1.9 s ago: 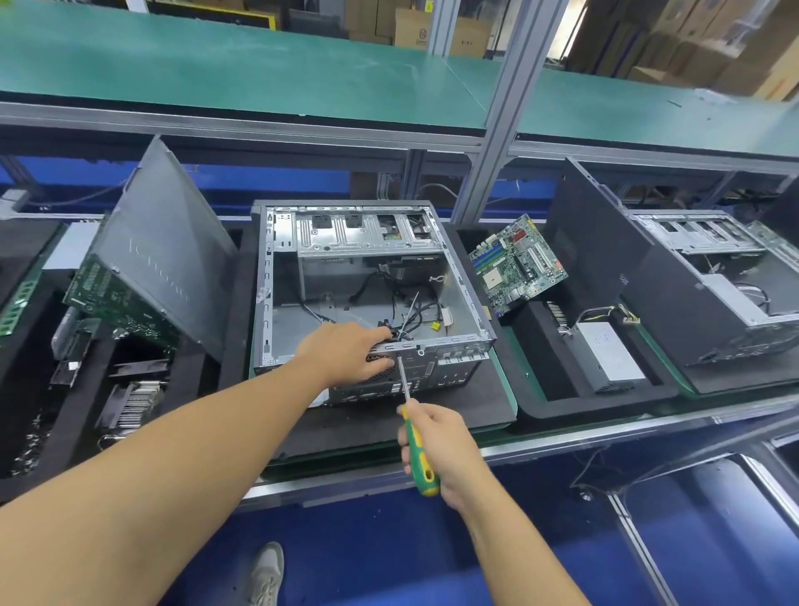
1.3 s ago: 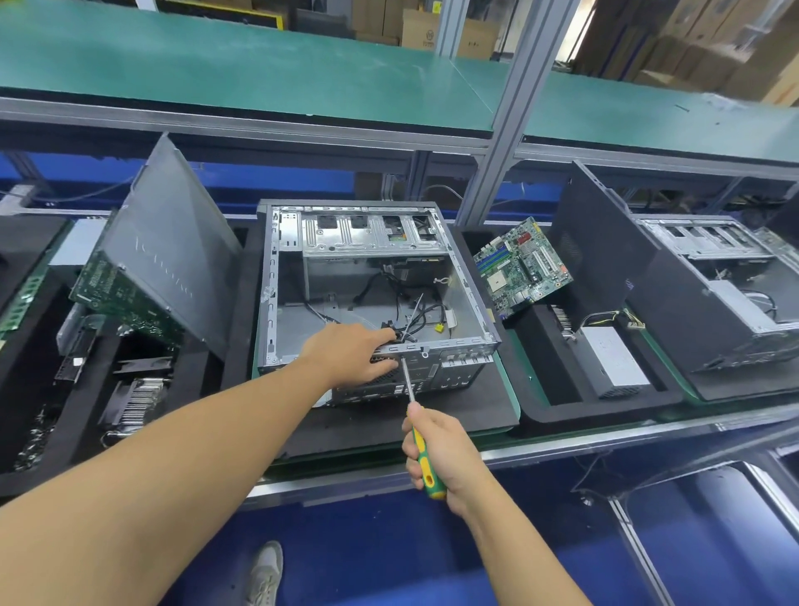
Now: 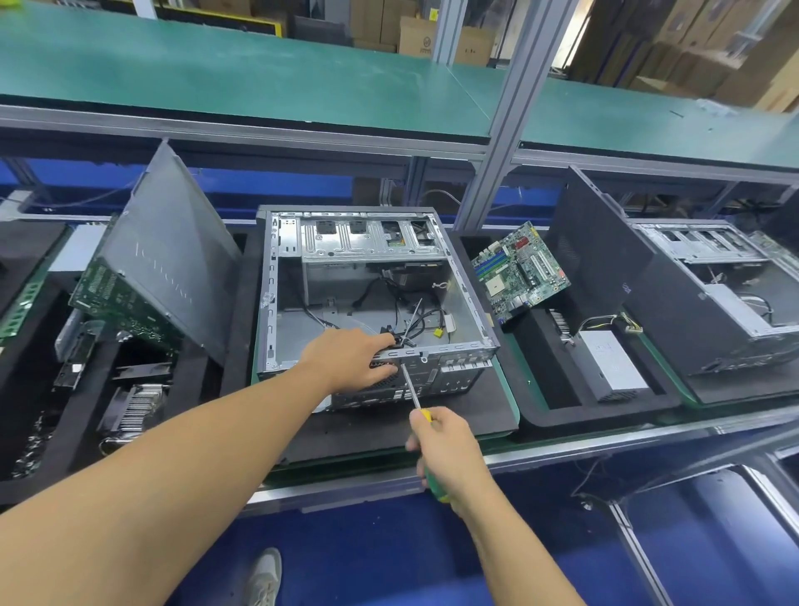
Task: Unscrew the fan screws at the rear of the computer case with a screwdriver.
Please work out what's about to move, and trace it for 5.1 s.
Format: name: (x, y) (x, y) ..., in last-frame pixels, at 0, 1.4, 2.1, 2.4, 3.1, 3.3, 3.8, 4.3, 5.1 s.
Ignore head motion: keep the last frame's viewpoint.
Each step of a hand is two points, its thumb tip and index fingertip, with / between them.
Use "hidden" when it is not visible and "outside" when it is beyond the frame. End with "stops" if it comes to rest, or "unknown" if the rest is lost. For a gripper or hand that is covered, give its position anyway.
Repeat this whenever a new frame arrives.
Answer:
green and yellow screwdriver: (427, 435) (422, 440) (425, 441) (421, 442) (415, 440) (419, 440) (422, 445) (417, 445) (469, 403)
left hand: (395, 362)/(386, 339) (395, 363)/(388, 340) (394, 363)/(386, 341) (395, 364)/(388, 343) (383, 369)/(385, 389) (397, 366)/(404, 378) (409, 376)/(411, 378) (404, 371)/(408, 371) (425, 358)/(431, 362)
right hand: (417, 409)/(411, 425) (406, 419)/(420, 426) (419, 422)/(410, 431) (406, 421)/(413, 427) (402, 419)/(410, 424) (399, 423)/(413, 424) (410, 426)/(405, 427) (416, 424)/(412, 423) (444, 382)/(444, 379)

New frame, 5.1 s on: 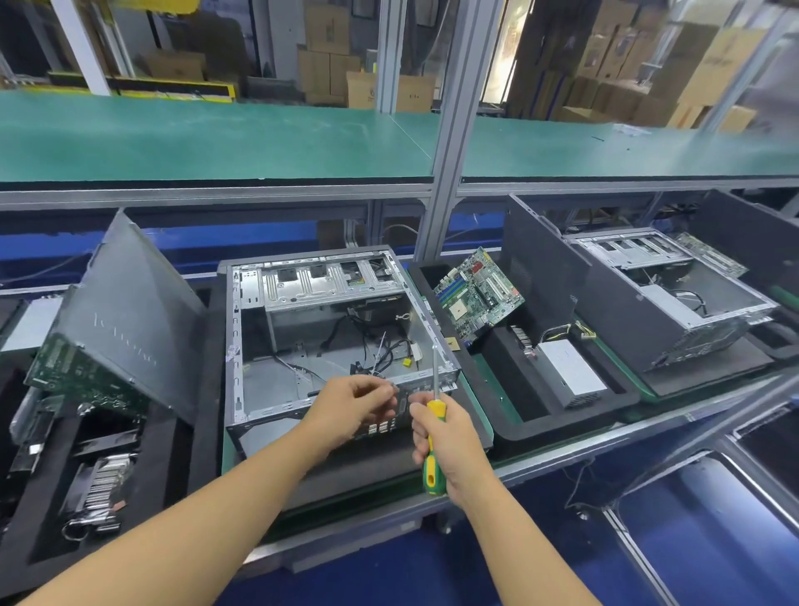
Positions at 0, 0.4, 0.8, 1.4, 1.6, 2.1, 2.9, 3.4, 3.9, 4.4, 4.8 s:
green and yellow screwdriver: (434, 427) (413, 386) (442, 376) (540, 402) (542, 403) (535, 406) (442, 366) (357, 486) (327, 507) stops
left hand: (389, 390)/(395, 393) (387, 364)/(392, 367) (420, 353)/(424, 325) (478, 346)/(474, 348) (483, 343)/(474, 351) (480, 340)/(475, 349) (336, 412)/(335, 381) (285, 425)/(290, 418) (283, 417)/(285, 423) stops
right hand: (408, 410)/(408, 408) (390, 362)/(390, 371) (422, 354)/(422, 363) (522, 400)/(524, 395) (532, 401)/(533, 402) (533, 407)/(525, 402) (440, 353)/(431, 352) (358, 468)/(347, 457) (326, 491)/(319, 458) stops

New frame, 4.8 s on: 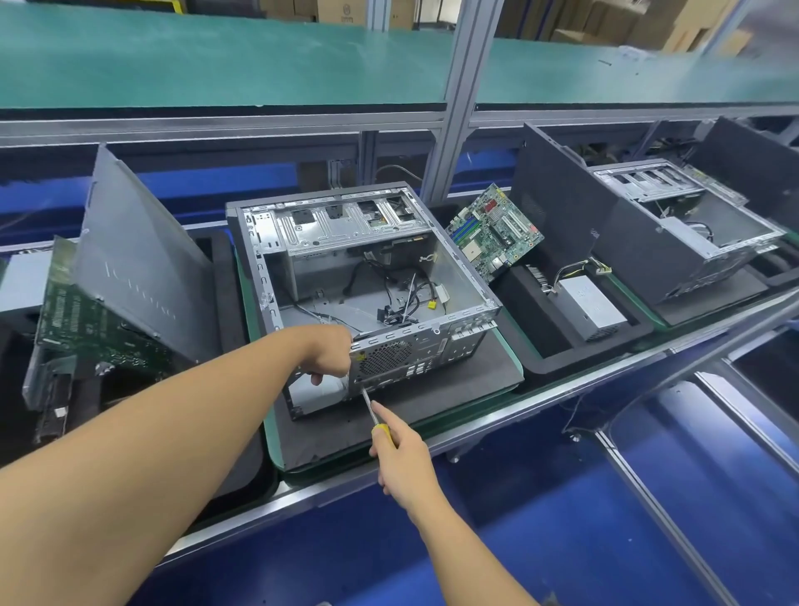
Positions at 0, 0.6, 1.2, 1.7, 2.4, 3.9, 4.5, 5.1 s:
right hand: (380, 427)/(368, 398) (386, 423)/(375, 404) (374, 428)/(363, 447) (379, 424)/(372, 444) (383, 435)/(361, 457) (385, 432)/(369, 440) (381, 435)/(383, 437) (386, 434)/(369, 455)

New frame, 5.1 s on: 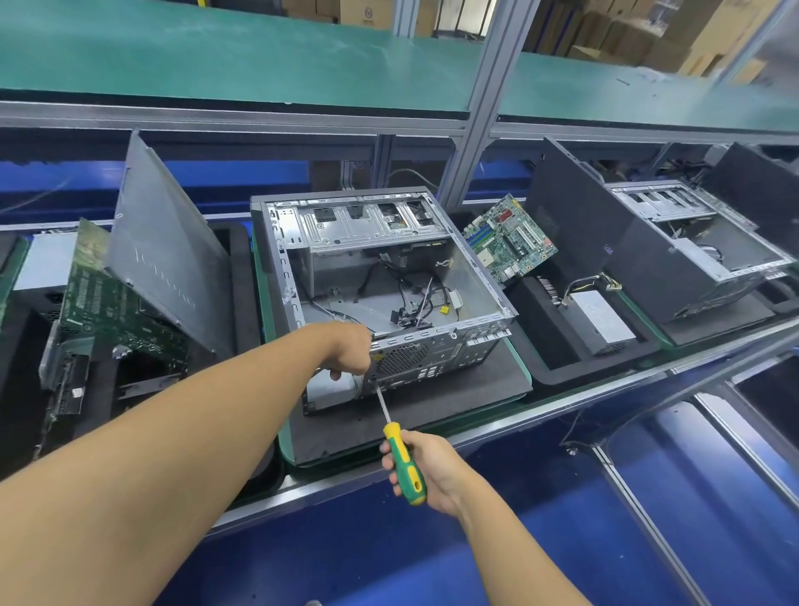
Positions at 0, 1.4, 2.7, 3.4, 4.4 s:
right hand: (398, 434)/(381, 454) (395, 426)/(398, 455) (393, 427)/(397, 451) (395, 429)/(399, 449) (397, 428)/(389, 446)

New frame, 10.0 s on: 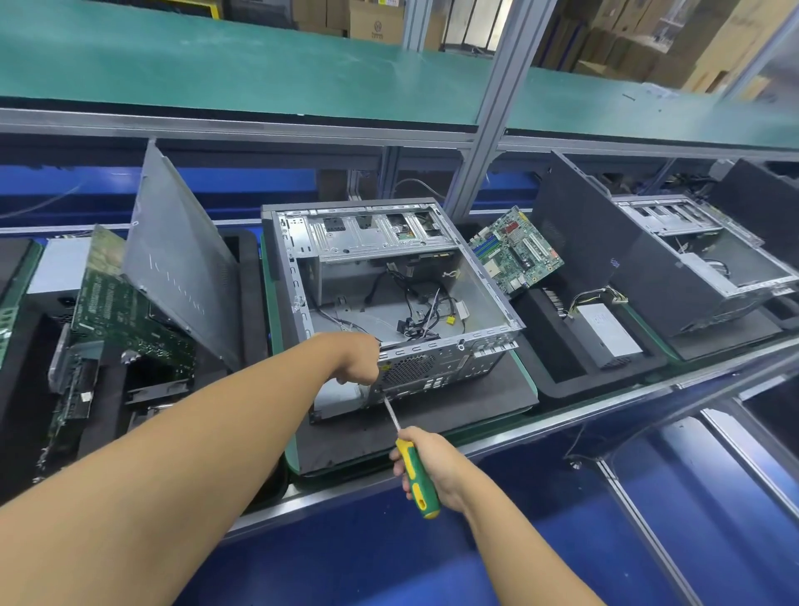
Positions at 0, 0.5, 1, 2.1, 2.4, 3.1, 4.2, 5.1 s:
right hand: (399, 435)/(393, 460) (403, 447)/(407, 453) (402, 443)/(387, 463) (405, 443)/(397, 456) (398, 444)/(405, 450) (402, 445)/(409, 448) (407, 448)/(391, 458) (409, 446)/(399, 445)

